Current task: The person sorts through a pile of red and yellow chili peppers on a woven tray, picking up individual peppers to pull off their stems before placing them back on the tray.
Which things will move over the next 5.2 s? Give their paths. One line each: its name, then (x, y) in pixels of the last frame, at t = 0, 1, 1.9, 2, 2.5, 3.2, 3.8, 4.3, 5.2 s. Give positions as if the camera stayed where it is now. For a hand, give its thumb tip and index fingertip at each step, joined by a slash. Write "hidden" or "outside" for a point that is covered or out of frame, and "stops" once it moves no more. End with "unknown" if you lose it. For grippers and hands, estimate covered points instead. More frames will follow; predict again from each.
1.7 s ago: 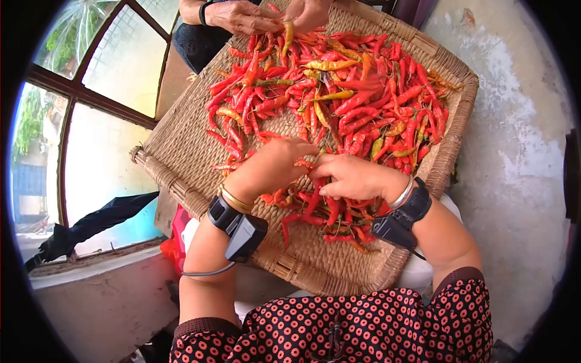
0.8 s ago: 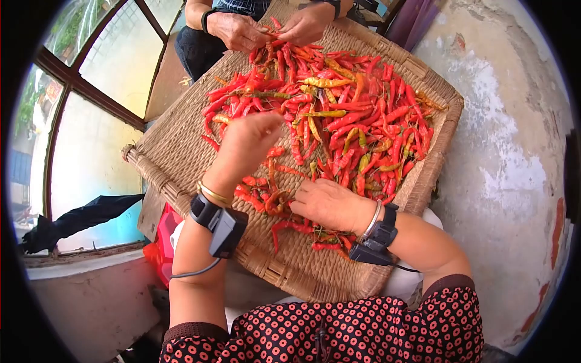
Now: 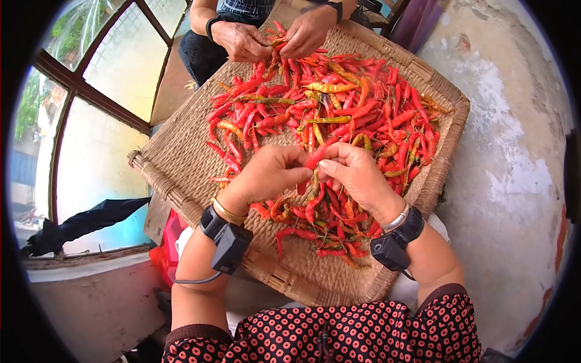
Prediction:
long bent red chili pepper: (290, 232) (290, 232) (290, 232) (290, 232) (291, 215) hidden hidden hidden hidden
short red chili pepper: hidden hidden hidden hidden hidden (316, 201) (284, 135) hidden hidden
left hand: (311, 173)/(314, 171) (318, 183)/(317, 169) (296, 224)/(297, 221) (292, 222)/(294, 218) (286, 180)/(292, 170) (259, 120)/(257, 113) (281, 155)/(279, 154) (293, 162)/(299, 149) (273, 170)/(272, 165)
right hand: (319, 165)/(317, 162) (320, 181)/(325, 175) (336, 235)/(332, 226) (328, 237)/(324, 227) (321, 224)/(322, 218) (314, 178)/(310, 178) (330, 156)/(321, 145) (322, 161)/(314, 152) (302, 226)/(299, 213)

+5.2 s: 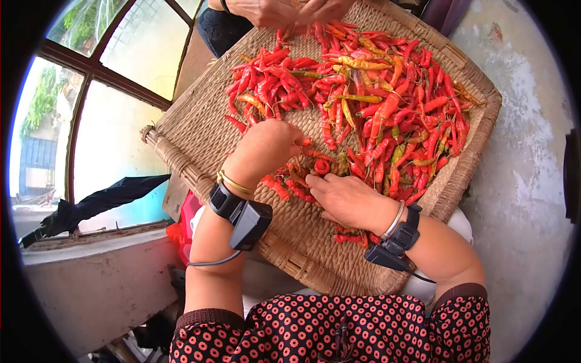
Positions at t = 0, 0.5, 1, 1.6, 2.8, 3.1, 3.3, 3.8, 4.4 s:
small orange-red chili pepper: (303, 142) (296, 115) hidden hidden hidden hidden hidden hidden hidden
stubby red chili pepper: hidden hidden hidden hidden hidden (348, 167) (347, 161) (334, 159) hidden
left hand: (295, 149)/(294, 144) (287, 121)/(297, 117) (337, 190)/(351, 178) (332, 192)/(339, 188) (337, 152)/(338, 137) (346, 183)/(337, 175) (334, 176)/(334, 167) (322, 165)/(320, 163) (313, 113)/(314, 89)
right hand: (323, 210)/(321, 196) (340, 158)/(339, 149) (357, 232)/(348, 225) (351, 217)/(345, 215) (345, 209)/(348, 204) (340, 183)/(342, 177) (343, 174)/(342, 175) (341, 166)/(331, 155) (337, 174)/(323, 160)

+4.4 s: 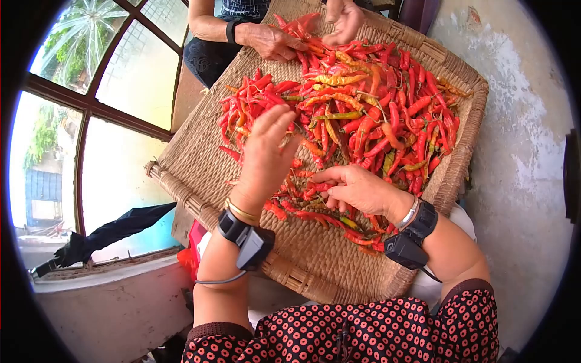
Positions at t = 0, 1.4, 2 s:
left hand: (295, 136)/(292, 114) (315, 194)/(316, 181) (310, 188)/(313, 183)
right hand: (325, 191)/(312, 179) (334, 199)/(336, 193) (336, 192)/(334, 180)

